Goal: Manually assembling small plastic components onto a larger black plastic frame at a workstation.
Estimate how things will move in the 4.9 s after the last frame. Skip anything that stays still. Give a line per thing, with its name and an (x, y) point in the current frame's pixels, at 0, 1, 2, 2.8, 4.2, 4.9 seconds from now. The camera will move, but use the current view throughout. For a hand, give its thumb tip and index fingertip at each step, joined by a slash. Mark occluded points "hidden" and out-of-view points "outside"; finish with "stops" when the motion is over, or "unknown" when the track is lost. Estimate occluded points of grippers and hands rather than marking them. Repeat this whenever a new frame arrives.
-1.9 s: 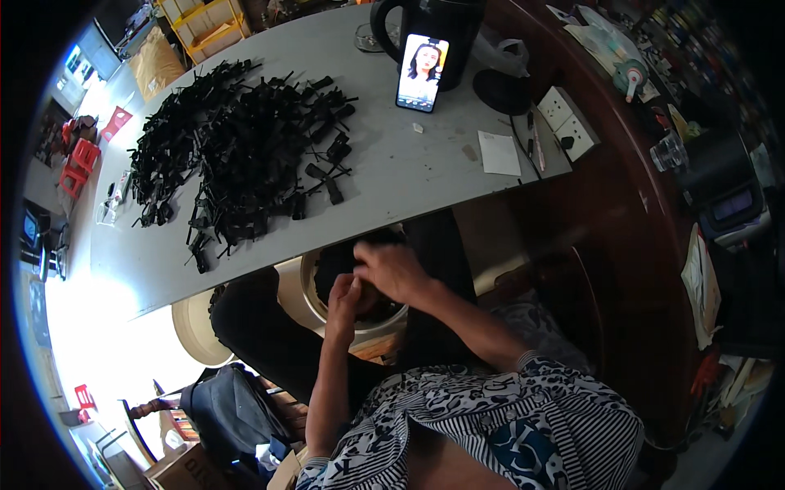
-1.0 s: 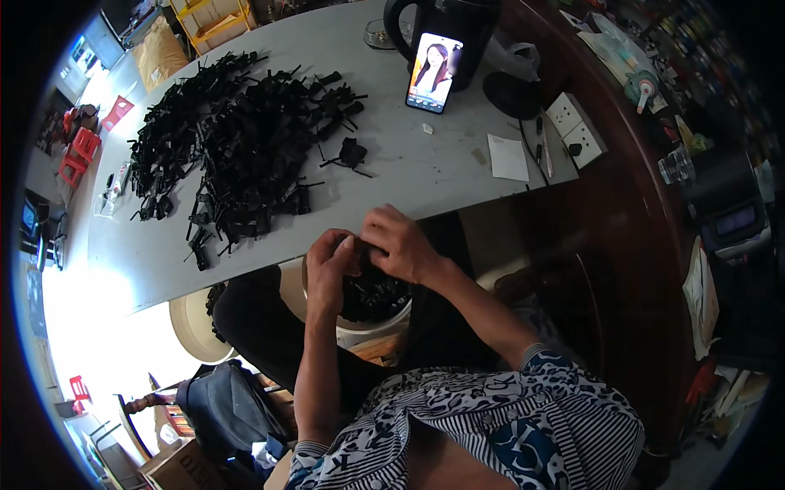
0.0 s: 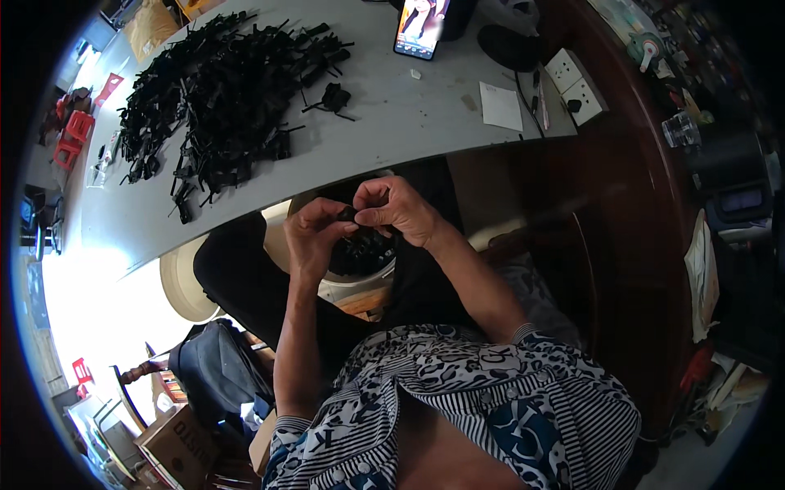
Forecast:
black plastic molded piece with thin stems: (350, 216) (362, 240) (350, 226) (353, 236) (364, 233) (354, 232)
left hand: (354, 225)/(350, 213) (357, 235)/(352, 228) (354, 233)/(345, 223) (342, 223)/(341, 232) (363, 234)/(362, 233) (355, 234)/(350, 233)
right hand: (357, 216)/(361, 213) (354, 214)/(361, 222) (358, 217)/(357, 229) (354, 240)/(363, 229) (366, 231)/(375, 233) (357, 213)/(365, 225)

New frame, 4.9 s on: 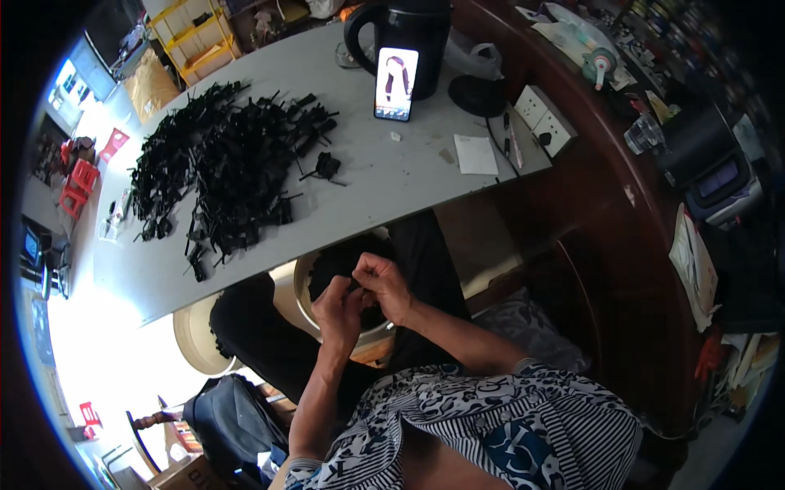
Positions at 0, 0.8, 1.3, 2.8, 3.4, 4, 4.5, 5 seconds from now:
black plastic molded piece with thin stems: (326, 167) (326, 167) (326, 167) (354, 251) (356, 268) (353, 272) (349, 283) (345, 264)
left hand: (356, 287)/(351, 285) (339, 283)/(343, 287) (336, 279)/(336, 286) (330, 255)/(336, 252) (345, 268)/(343, 263) (354, 278)/(351, 274) (352, 290)/(342, 286) (341, 268)/(336, 264)
right hand: (355, 267)/(363, 278) (349, 282)/(351, 277) (349, 296)/(358, 286) (381, 250)/(380, 242) (366, 253)/(370, 253) (356, 267)/(365, 269) (342, 274)/(362, 277) (353, 258)/(355, 263)

